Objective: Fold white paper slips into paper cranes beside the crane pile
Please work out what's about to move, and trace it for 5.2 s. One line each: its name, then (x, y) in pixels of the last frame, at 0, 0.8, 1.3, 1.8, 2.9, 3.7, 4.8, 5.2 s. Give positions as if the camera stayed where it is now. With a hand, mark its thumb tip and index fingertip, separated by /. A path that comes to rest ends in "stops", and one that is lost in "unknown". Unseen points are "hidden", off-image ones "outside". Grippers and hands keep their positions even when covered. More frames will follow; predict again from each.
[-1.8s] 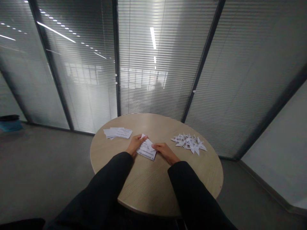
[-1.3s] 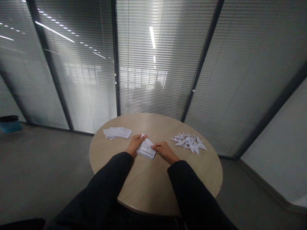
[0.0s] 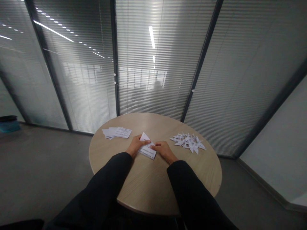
printed white paper slip: (147, 148) (147, 149) (147, 150) (147, 151) (140, 141) (154, 142) (148, 140) (149, 139)
left hand: (151, 141)/(147, 141) (152, 142)/(147, 141) (151, 143)/(148, 141) (148, 136)/(149, 142) (139, 132)/(137, 135) (147, 136)/(149, 139) (148, 140)/(148, 141) (149, 142)/(150, 141)
right hand: (150, 147)/(152, 149) (151, 145)/(151, 147) (150, 145)/(151, 147) (151, 145)/(153, 147) (157, 141)/(157, 143) (160, 136)/(159, 138) (153, 147)/(152, 142) (152, 145)/(152, 144)

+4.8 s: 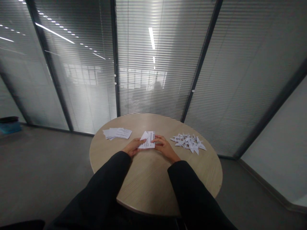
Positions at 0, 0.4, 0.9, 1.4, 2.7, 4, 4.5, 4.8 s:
printed white paper slip: (148, 140) (149, 139) (150, 140) (152, 144) (154, 144) (158, 139) stops
left hand: (148, 140)/(148, 141) (149, 142)/(150, 142) (151, 146)/(152, 143) (153, 144)/(155, 147) (154, 152)/(155, 148) (153, 142)/(153, 142) (152, 141)/(149, 139) (152, 141)/(148, 141)
right hand: (153, 147)/(152, 142) (152, 145)/(152, 145) (154, 143)/(154, 144) (154, 143)/(156, 144) (154, 145)/(155, 144) (160, 140)/(161, 138) stops

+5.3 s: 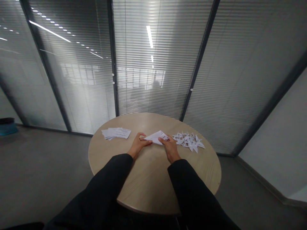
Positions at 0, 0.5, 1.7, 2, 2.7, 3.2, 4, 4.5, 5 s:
printed white paper slip: (156, 137) (153, 137) (151, 149) stops
left hand: (152, 141)/(146, 137) (150, 138)/(143, 133) (150, 138)/(150, 137) (149, 136)/(150, 138) (146, 134)/(147, 138) (142, 131)/(145, 138) (146, 134)/(145, 137) stops
right hand: (158, 138)/(160, 136) (155, 139)/(156, 137) (148, 149)/(149, 149) (148, 150)/(148, 150) stops

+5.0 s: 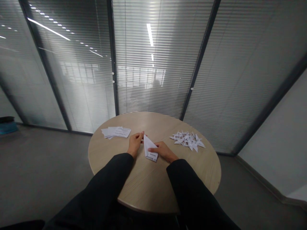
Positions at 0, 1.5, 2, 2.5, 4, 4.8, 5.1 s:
printed white paper slip: (150, 149) (150, 149) (151, 146) (152, 144) (153, 140) (155, 138) (153, 137)
right hand: (148, 151)/(149, 152) (147, 149)/(147, 149) (149, 146)/(149, 147) (150, 145)/(150, 146) (152, 141)/(152, 142) (154, 139)/(154, 142) (156, 138)/(154, 141)

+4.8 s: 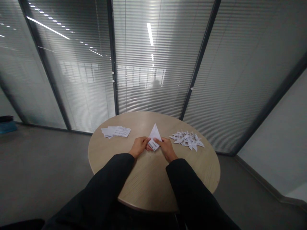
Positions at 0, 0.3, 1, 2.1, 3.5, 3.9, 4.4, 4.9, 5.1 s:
printed white paper slip: (154, 138) (153, 137) (149, 145) (153, 150) (151, 139) (151, 138) stops
left hand: (151, 138)/(151, 144) (150, 137)/(150, 143) (153, 139)/(152, 144) (157, 152)/(154, 154) (152, 143)/(151, 146) (152, 142)/(151, 145) (152, 141)/(150, 142) (148, 139)/(146, 129) (147, 135)/(147, 131)
right hand: (154, 139)/(154, 141) (155, 137)/(154, 141) (153, 138)/(154, 141) (159, 136)/(157, 138) (156, 138)/(154, 140) stops

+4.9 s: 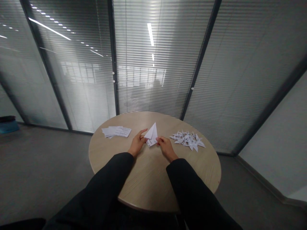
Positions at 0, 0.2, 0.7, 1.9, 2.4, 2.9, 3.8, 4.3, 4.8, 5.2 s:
printed white paper slip: (152, 135) (150, 136) (147, 137) (150, 143) (151, 142) (151, 142) (149, 143) (146, 143) (146, 144) (149, 146)
left hand: (149, 139)/(147, 129) (148, 135)/(147, 131) (146, 132)/(147, 134) (150, 137)/(151, 141) (149, 136)/(151, 138) (148, 135)/(150, 137) (146, 134)/(147, 138) (143, 132)/(145, 138) (147, 135)/(145, 136) (151, 138)/(149, 137)
right hand: (156, 138)/(156, 142) (155, 139)/(155, 142) (154, 140)/(152, 141) (154, 141)/(155, 141) (157, 138)/(159, 134) (157, 137)/(156, 137) (156, 138)/(153, 136) (155, 141)/(149, 139) (153, 143)/(148, 141) (152, 139)/(151, 141)

